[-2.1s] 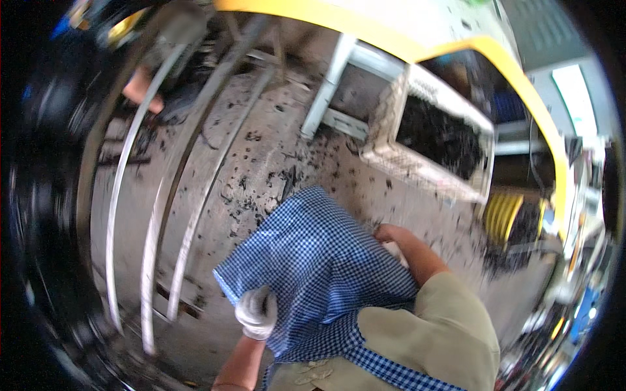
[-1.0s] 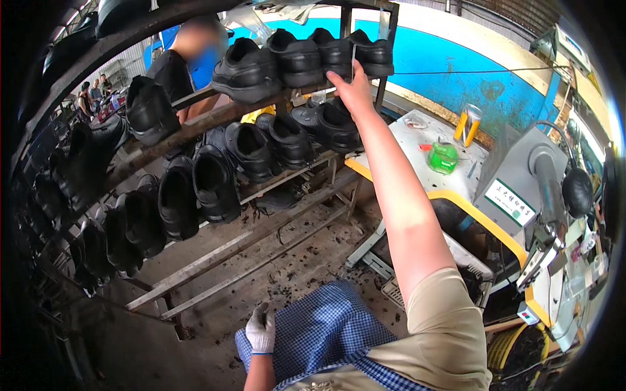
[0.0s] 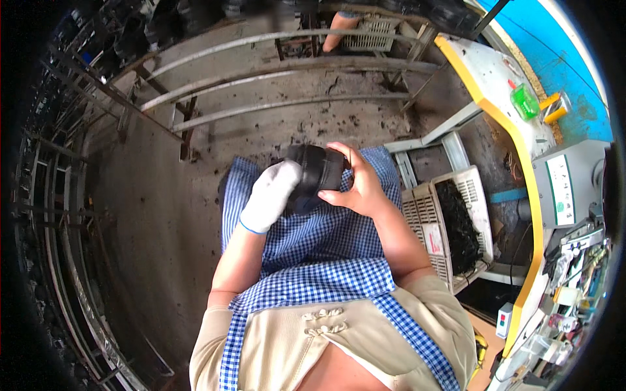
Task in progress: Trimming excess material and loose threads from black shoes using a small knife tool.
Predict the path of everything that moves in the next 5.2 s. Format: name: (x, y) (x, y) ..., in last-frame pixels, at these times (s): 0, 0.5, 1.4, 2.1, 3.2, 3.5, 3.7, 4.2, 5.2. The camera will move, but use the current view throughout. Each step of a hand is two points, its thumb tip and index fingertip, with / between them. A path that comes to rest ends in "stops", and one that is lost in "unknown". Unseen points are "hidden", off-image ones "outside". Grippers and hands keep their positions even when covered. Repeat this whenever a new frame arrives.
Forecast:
small trimming knife: (429, 102) (353, 219) (379, 183) hidden (343, 234) (340, 242) (346, 237) (367, 231) (383, 171)
black slip-on shoe: (313, 174) (302, 200) (315, 178) (291, 170) (310, 233) (311, 243) (311, 241) (297, 223) (321, 168)
left hand: (295, 169)/(301, 158) (303, 205)/(312, 189) (305, 193)/(314, 177) (328, 252)/(330, 230) (334, 228)/(331, 190) (339, 236)/(343, 204) (336, 238)/(340, 205) (304, 213)/(303, 175) (249, 176)/(261, 173)
right hand: (323, 197)/(333, 146) (333, 206)/(329, 192) (353, 182)/(351, 177) (347, 201)/(332, 194) (355, 212)/(359, 207) (365, 223)/(369, 218) (361, 223)/(363, 215) (355, 231)/(357, 226) (373, 166)/(370, 159)

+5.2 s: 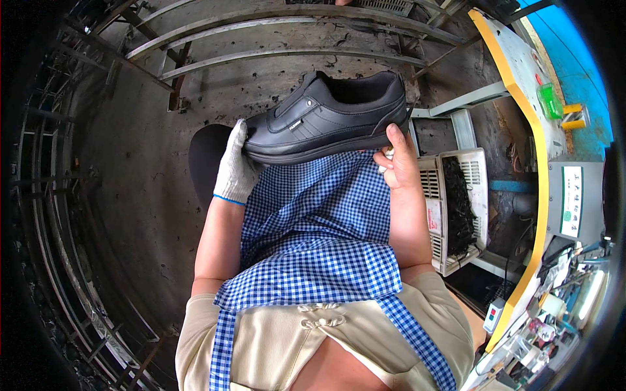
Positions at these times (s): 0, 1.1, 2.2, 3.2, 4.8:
small trimming knife: (399, 132) (402, 131) hidden hidden (333, 138)
black slip-on shoe: (328, 119) (339, 160) (372, 75) hidden hidden
left hand: (239, 125)/(253, 122) (286, 183)/(283, 148) (369, 173)/(386, 141) (301, 87)/(301, 85) (307, 123)/(315, 108)
right hand: (390, 124)/(385, 117) (357, 203)/(370, 104) (374, 149)/(418, 110) unknown

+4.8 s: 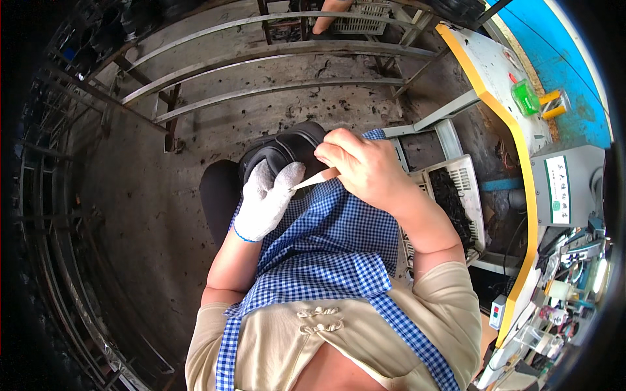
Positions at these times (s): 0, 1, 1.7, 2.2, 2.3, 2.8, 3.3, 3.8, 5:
small trimming knife: (319, 178) (312, 130) (317, 108) hidden hidden hidden (303, 149) (323, 160) (327, 163)
black slip-on shoe: (284, 156) (270, 126) (279, 146) (274, 141) (273, 138) (271, 161) (274, 195) (283, 200) (298, 203)
left hand: (295, 168)/(301, 153) (287, 142)/(282, 125) (306, 162)/(299, 134) (328, 204)/(323, 189) (329, 222)/(322, 205) (224, 134)/(210, 107) (289, 181)/(273, 131) (297, 189)/(282, 141) (313, 195)/(301, 151)
right hand: (331, 163)/(323, 155) (329, 169)/(322, 136) (333, 144)/(329, 114) (337, 166)/(325, 145) (337, 171)/(316, 159) (336, 192)/(313, 190) (337, 168)/(319, 150) (358, 174)/(338, 159) (364, 177)/(348, 164)

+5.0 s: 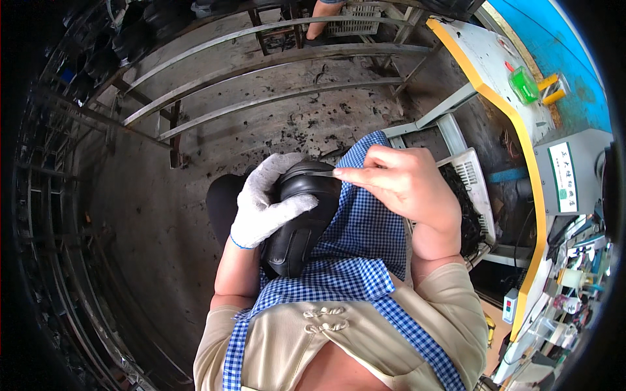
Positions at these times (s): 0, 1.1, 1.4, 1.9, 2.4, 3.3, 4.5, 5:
black slip-on shoe: (298, 215) (320, 130) outside hidden hidden hidden hidden hidden
black slip-on shoe: hidden hidden hidden hidden hidden (296, 184) (290, 181) (284, 180)
left hand: (314, 205)/(300, 162) (223, 127)/(249, 113) (252, 137)/(255, 135) (274, 141)/(276, 139) (264, 141)/(267, 138) (285, 184)/(296, 165) (297, 193)/(302, 170) (312, 196)/(310, 177)
right hand: (363, 184)/(346, 173) (369, 192)/(371, 149) (485, 43)/(510, 38) outside outside (330, 170)/(335, 161) (318, 195)/(318, 162) (313, 167)/(317, 152)

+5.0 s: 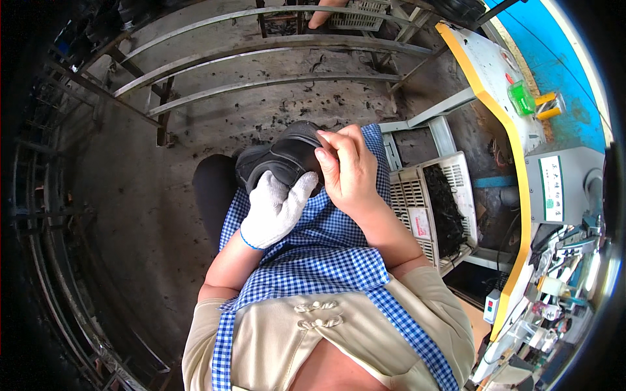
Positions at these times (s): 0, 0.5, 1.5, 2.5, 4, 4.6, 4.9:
small trimming knife: hidden hidden (348, 174) (351, 177) (318, 124) (349, 114) (327, 129)
black slip-on shoe: (284, 161) (287, 158) (295, 156) (301, 155) (261, 128) (291, 137) (300, 137)
left hand: (310, 181)/(309, 161) (316, 175)/(316, 162) (328, 172)/(328, 160) (325, 175)/(326, 163) (294, 138)/(290, 120) (311, 154)/(319, 136) (286, 137)/(300, 132)
right hand: (314, 151)/(320, 135) (328, 139)/(333, 135) (347, 151)/(348, 144) (352, 150)/(350, 144) (328, 158)/(321, 132) (345, 139)/(336, 122) (350, 156)/(342, 133)

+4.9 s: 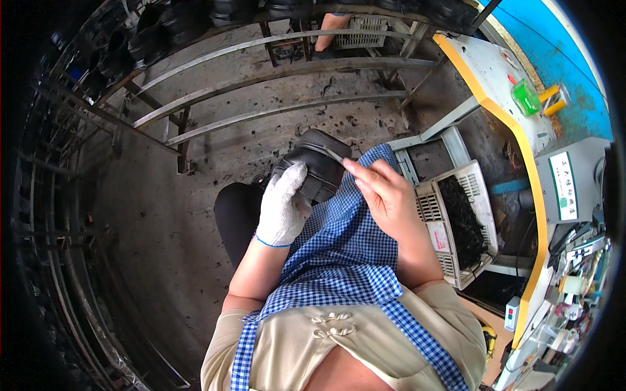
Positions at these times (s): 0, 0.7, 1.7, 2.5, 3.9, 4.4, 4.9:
small trimming knife: (335, 156) (345, 163) hidden hidden (341, 200) (343, 200) hidden
black slip-on shoe: (311, 166) (307, 165) (309, 174) (293, 180) (316, 239) (318, 240) (279, 185)
left hand: (298, 166)/(311, 160) (299, 168)/(310, 157) (329, 197)/(335, 180) (256, 165)/(236, 135) (336, 223)/(337, 189) (336, 225)/(334, 189) (221, 149)/(236, 126)
right hand: (359, 180)/(350, 159) (375, 192)/(358, 170) (357, 183)/(353, 162) (354, 186)/(339, 171) (360, 205)/(358, 196) (362, 209)/(361, 198) (356, 223)/(358, 195)

